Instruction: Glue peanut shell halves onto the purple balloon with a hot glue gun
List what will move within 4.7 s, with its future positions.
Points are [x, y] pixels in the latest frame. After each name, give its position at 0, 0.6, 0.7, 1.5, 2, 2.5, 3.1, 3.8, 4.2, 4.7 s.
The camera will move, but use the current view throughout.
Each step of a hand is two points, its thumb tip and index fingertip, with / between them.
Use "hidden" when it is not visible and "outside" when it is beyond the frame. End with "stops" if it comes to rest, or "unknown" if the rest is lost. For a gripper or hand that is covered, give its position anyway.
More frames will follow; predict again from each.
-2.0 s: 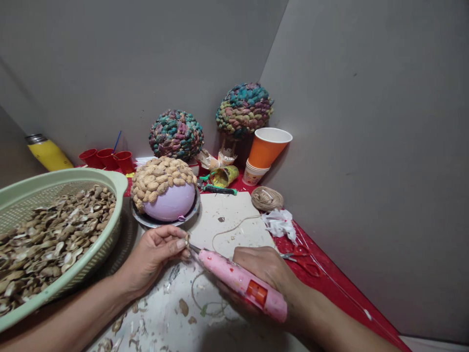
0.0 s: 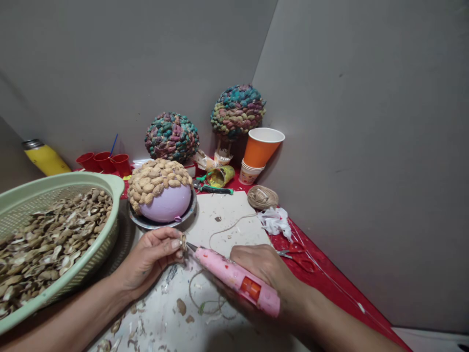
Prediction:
pink hot glue gun: [234, 279] [232, 279] [233, 279] [232, 279] [232, 273] [233, 265] [235, 269] [235, 269] [234, 269] [235, 275]

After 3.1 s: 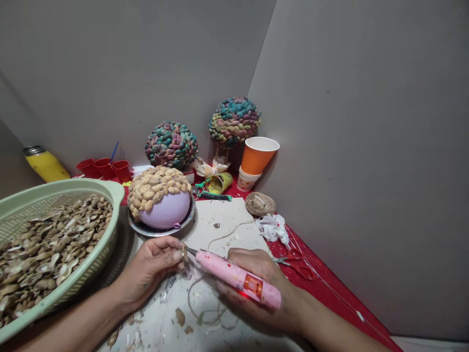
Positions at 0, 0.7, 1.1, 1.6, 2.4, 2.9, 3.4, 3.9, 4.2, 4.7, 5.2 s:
pink hot glue gun: [234, 277] [234, 277] [234, 277] [234, 284] [222, 248] [219, 261] stops
peanut shell half: [185, 252] [185, 253] [183, 251] [183, 250] [188, 276] [188, 284] [192, 278] [194, 278] [194, 279] [159, 228] [162, 204]
left hand: [185, 253]/[184, 251] [185, 254]/[183, 252] [183, 252]/[182, 248] [182, 252]/[180, 248] [189, 279]/[188, 270] [188, 289]/[189, 275] [188, 288]/[195, 276] [193, 287]/[196, 279] [192, 289]/[195, 278] [159, 239]/[160, 233] [161, 206]/[165, 205]
right hand: [221, 284]/[238, 293] [221, 281]/[235, 291] [221, 283]/[235, 292] [220, 288]/[237, 296] [224, 255]/[228, 253] [198, 229]/[194, 196] [160, 209]/[155, 169] [169, 209]/[174, 167] [172, 209]/[179, 166] [165, 215]/[169, 169] [170, 214]/[166, 174]

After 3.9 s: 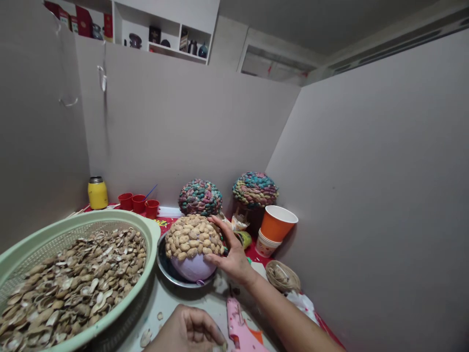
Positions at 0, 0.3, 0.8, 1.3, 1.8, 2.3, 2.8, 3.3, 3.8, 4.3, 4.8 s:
peanut shell half: [224, 346] [225, 347] [206, 273] [207, 251] [205, 247] [206, 250] hidden hidden hidden hidden hidden
left hand: outside/[223, 350] outside/[222, 348] [207, 284]/[206, 279] [207, 252]/[208, 252] [204, 250]/[204, 248] [204, 255]/[208, 256] [195, 246]/[195, 247] [199, 249]/[196, 236] [197, 249]/[195, 233] [200, 253]/[194, 232] [201, 253]/[197, 237]
right hand: [207, 257]/[211, 218] [209, 258]/[218, 219] [202, 262]/[216, 222] [204, 262]/[214, 225] [204, 264]/[213, 228] [203, 265]/[212, 229] [202, 267]/[213, 230] [204, 264]/[213, 230] [213, 261]/[216, 229] [211, 252]/[214, 225] [212, 250]/[214, 225]

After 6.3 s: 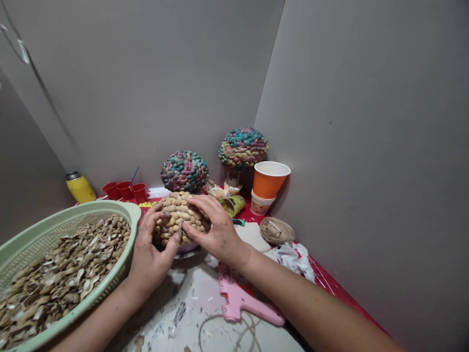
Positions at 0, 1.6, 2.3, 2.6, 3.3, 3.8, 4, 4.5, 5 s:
left hand: [175, 231]/[170, 219] [185, 295]/[192, 277] [155, 228]/[153, 209] [155, 228]/[154, 209] [161, 232]/[156, 210] [162, 233]/[158, 211] [162, 234]/[158, 212] [161, 234]/[156, 212] [156, 235]/[150, 213]
right hand: [185, 223]/[184, 203] [193, 217]/[185, 204] [192, 220]/[185, 201] [195, 211]/[189, 195] [198, 211]/[190, 197] [188, 232]/[182, 221] [189, 231]/[182, 227] [191, 231]/[184, 223] [201, 204]/[197, 193]

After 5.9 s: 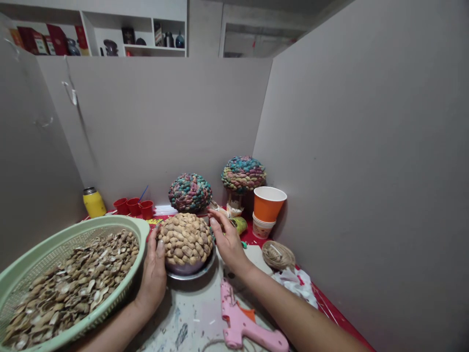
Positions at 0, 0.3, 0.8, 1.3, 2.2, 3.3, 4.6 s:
right hand: [212, 219]/[208, 212] [208, 222]/[202, 217] [215, 218]/[208, 219] [216, 217]/[208, 219] [213, 218]/[208, 214] [213, 216]/[208, 219] [223, 211]/[213, 203]

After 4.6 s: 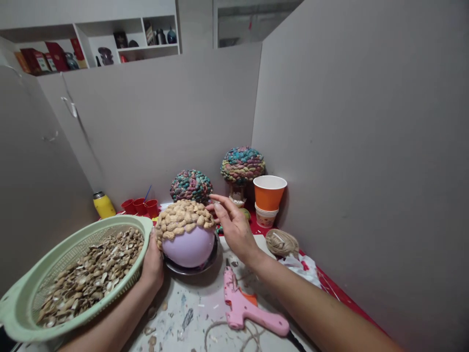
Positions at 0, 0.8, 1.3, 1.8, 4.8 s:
purple balloon partly covered in peanut shells: [187, 234] [189, 238] [189, 238] [181, 245] [181, 245]
left hand: [156, 229]/[161, 218] [156, 236]/[162, 228] [158, 237]/[158, 226] [182, 264]/[171, 239] [131, 258]/[137, 256]
right hand: [216, 204]/[208, 197] [213, 210]/[207, 208] [231, 197]/[230, 208] [245, 306]/[238, 291] unknown

